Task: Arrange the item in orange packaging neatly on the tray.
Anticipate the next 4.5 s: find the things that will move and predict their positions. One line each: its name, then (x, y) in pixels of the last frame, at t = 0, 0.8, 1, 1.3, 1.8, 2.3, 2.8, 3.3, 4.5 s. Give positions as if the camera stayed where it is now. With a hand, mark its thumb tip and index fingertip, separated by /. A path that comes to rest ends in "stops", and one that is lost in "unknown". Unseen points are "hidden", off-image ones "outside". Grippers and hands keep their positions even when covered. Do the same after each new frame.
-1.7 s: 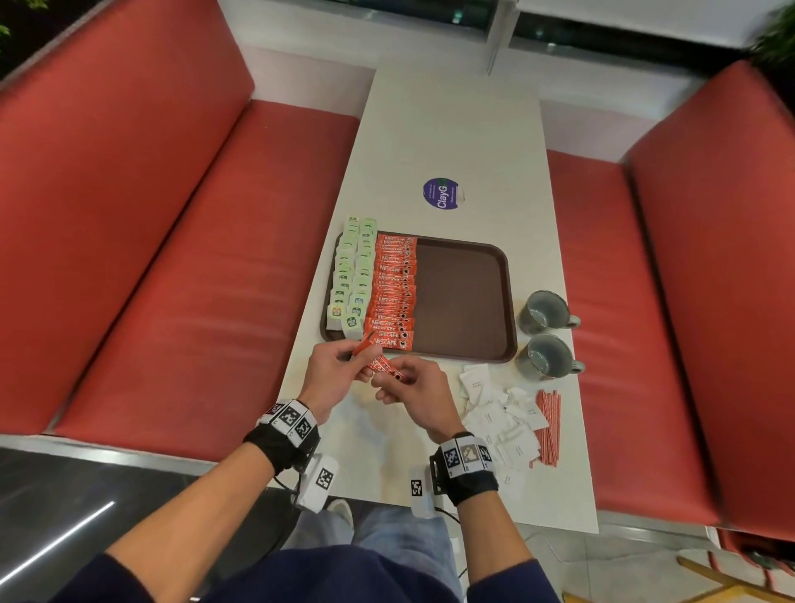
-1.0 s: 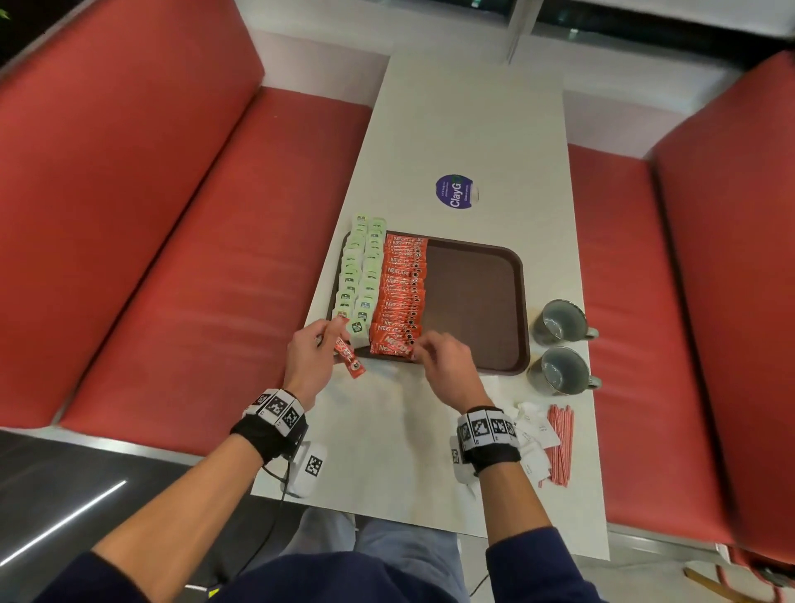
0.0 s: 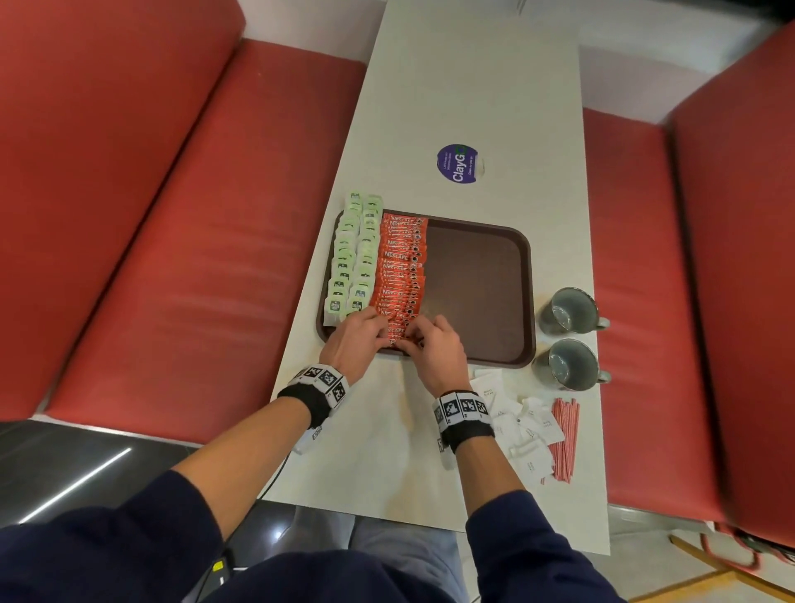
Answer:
left hand: (385, 339)/(381, 341) (385, 339)/(384, 345) (369, 320)/(366, 322) (380, 322)/(379, 312) (355, 311)/(357, 314) (341, 300)/(356, 313) (348, 303)/(355, 317) (383, 333)/(383, 325) (384, 330)/(384, 316)
right hand: (398, 342)/(412, 338) (408, 325)/(409, 326) (411, 334)/(414, 328) (411, 345)/(417, 336) (405, 339)/(407, 336) (391, 339)/(391, 337) (401, 336)/(399, 336) (399, 339)/(404, 325) (404, 340)/(426, 302)

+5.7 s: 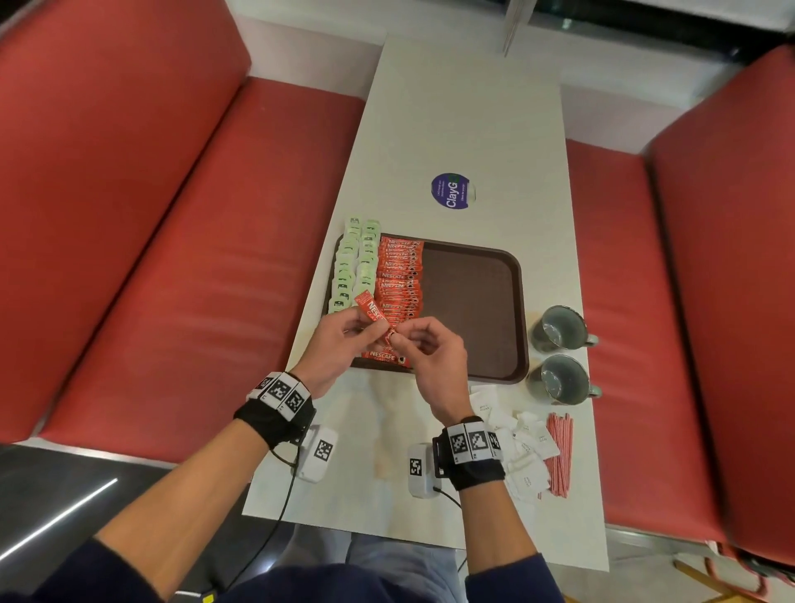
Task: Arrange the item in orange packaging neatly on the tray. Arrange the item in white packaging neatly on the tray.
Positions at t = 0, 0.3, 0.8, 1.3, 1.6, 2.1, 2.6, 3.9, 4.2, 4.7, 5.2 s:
orange Nescafe sachet: (375, 316) (388, 332) (391, 356) stops
loose pile of white packets: (519, 448) (519, 448) (519, 448) (519, 448) (519, 448) (519, 448) (519, 448) (508, 434) (476, 422) (450, 417) (433, 414)
left hand: (385, 325)/(385, 325) (365, 325)/(364, 325) (381, 375)/(389, 357) (382, 379)/(389, 356) (382, 378)/(386, 356) (383, 378)/(386, 355) (383, 377)/(385, 355) (358, 461)/(371, 463) (344, 464)/(357, 467) (419, 471)/(406, 431) (438, 444)/(429, 415)
right hand: (396, 337)/(402, 332) (410, 347)/(410, 341) (409, 363)/(401, 356) (410, 352)/(416, 345) (426, 344)/(423, 325) (429, 315)/(430, 299) (426, 302)/(424, 289) (477, 458)/(535, 449) (436, 448)/(499, 432) (440, 451)/(501, 405) (454, 447)/(471, 422)

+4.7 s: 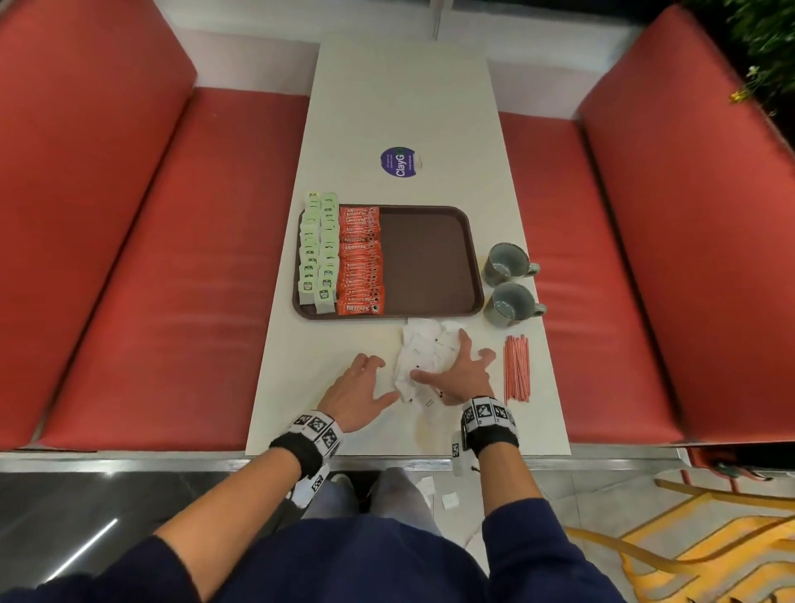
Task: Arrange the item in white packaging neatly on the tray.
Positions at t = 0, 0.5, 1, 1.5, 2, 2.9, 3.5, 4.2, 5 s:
loose pile of white packets: (425, 361) (415, 365) (415, 386) (414, 393) stops
bunch of white packets: hidden (419, 341) (427, 339) (425, 338) (431, 344) (451, 303) (440, 286) (432, 271) (431, 258)
white sugar packet: hidden hidden hidden hidden hidden hidden hidden (456, 265) (472, 250)
left hand: (397, 392)/(382, 365) (412, 373)/(402, 351) (420, 341)/(417, 341) (429, 335)/(425, 329) (424, 340)/(418, 324) (452, 286)/(446, 292) (450, 274)/(441, 269) (444, 255)/(439, 253) (443, 244)/(434, 240)
right hand: (413, 376)/(463, 333) (426, 372)/(438, 349) (430, 343)/(438, 333) (431, 350)/(440, 345) (444, 325)/(448, 330) (465, 303)/(474, 298) (468, 279)/(473, 285) (473, 261)/(473, 261) (474, 262)/(482, 248)

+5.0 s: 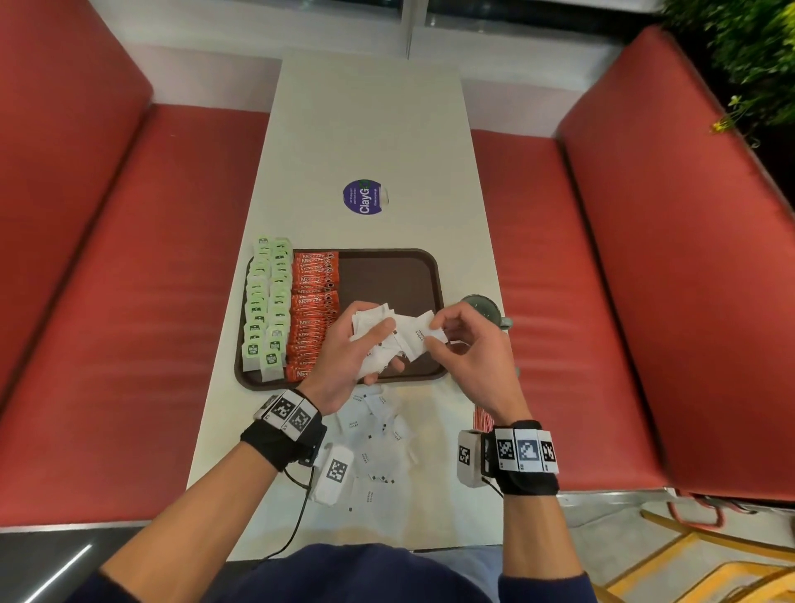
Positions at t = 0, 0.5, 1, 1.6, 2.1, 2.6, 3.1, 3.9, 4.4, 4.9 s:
bunch of white packets: (380, 338) (353, 319) (294, 305) (277, 307) (279, 303) (283, 292) (288, 293) (297, 292) (283, 306) (281, 308)
white sugar packet: (426, 331) (394, 303) (365, 259) (348, 252) (349, 251) (343, 246) stops
white sugar packet: hidden hidden hidden hidden hidden (313, 280) (337, 266) (365, 267) (379, 251) (374, 248)
left hand: (393, 322)/(385, 312) (369, 310)/(351, 294) (305, 292)/(287, 283) (288, 293)/(269, 289) (288, 289)/(272, 285) (301, 280)/(281, 274) (302, 276)/(291, 271) (311, 279)/(299, 272) (297, 292)/(285, 286) (296, 294)/(282, 289)
right hand: (429, 343)/(437, 329) (394, 317)/(406, 308) (370, 261)/(386, 255) (355, 260)/(364, 246) (360, 261)/(364, 244) (313, 271)/(319, 272) (351, 262)/(347, 263) (365, 270)/(372, 255) (380, 249)/(380, 243) (368, 254)/(383, 237)

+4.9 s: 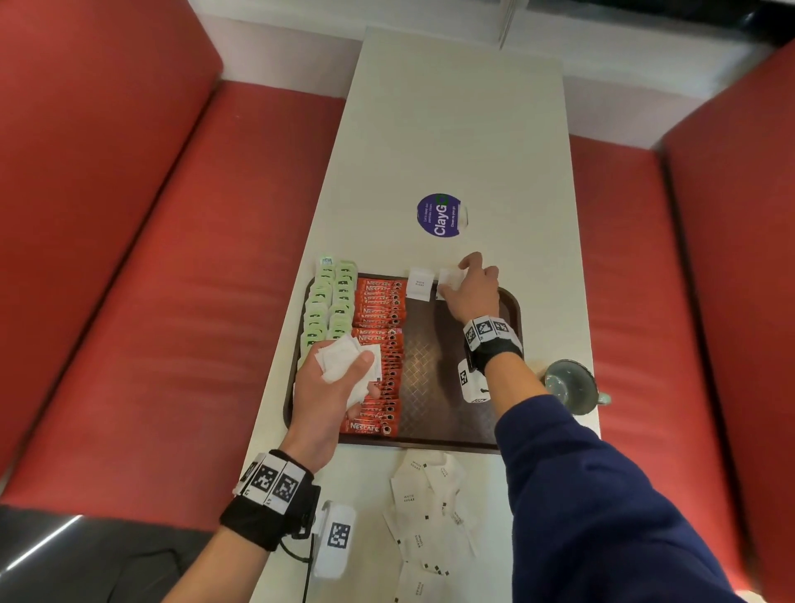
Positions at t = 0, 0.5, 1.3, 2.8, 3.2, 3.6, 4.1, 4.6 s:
bunch of white packets: (348, 364) (347, 368) (355, 361) (368, 348) (361, 340) (350, 339) (336, 350) (353, 334)
white sugar packet: hidden hidden hidden (404, 333) (403, 324) (395, 323) (437, 293) (393, 328)
left hand: (367, 352)/(350, 338) (366, 356)/(347, 342) (368, 353)/(355, 337) (378, 325)/(378, 320) (391, 339)/(372, 319) (379, 331)/(358, 317) (363, 340)/(341, 328) (379, 324)/(363, 312)
right hand: (442, 289)/(462, 271) (425, 297)/(449, 283) (425, 286)/(452, 275) (411, 345)/(416, 340) (411, 317)/(415, 307) (394, 335)/(402, 317) (440, 305)/(451, 302) (408, 327)/(408, 319)

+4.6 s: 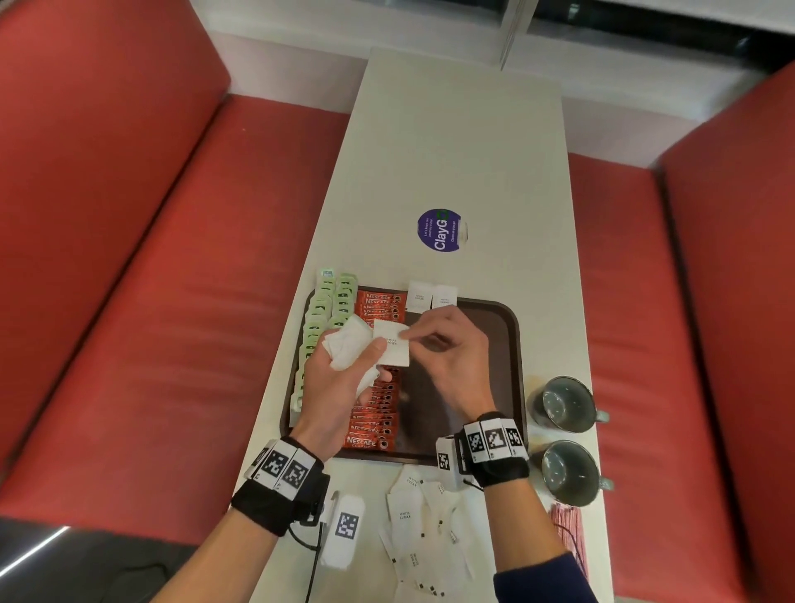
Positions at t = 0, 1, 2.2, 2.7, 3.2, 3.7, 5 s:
bunch of white packets: (352, 348) (339, 364) (365, 366) (362, 363) (360, 352) (371, 361) (352, 369)
white sugar packet: (391, 343) (420, 309) stops
white sugar packet: hidden hidden (378, 347) (404, 358) (409, 361) (419, 342) (445, 309)
left hand: (378, 339)/(363, 326) (358, 354)/(347, 342) (384, 353)/(377, 342) (370, 337)/(377, 335) (393, 349)/(370, 329) (406, 358)/(387, 338) (382, 362)/(368, 347)
right hand: (407, 342)/(407, 334) (428, 317)/(433, 312) (392, 345)/(397, 352) (420, 363)/(416, 359) (423, 366)/(428, 356) (429, 340)/(433, 329) (444, 320)/(464, 307)

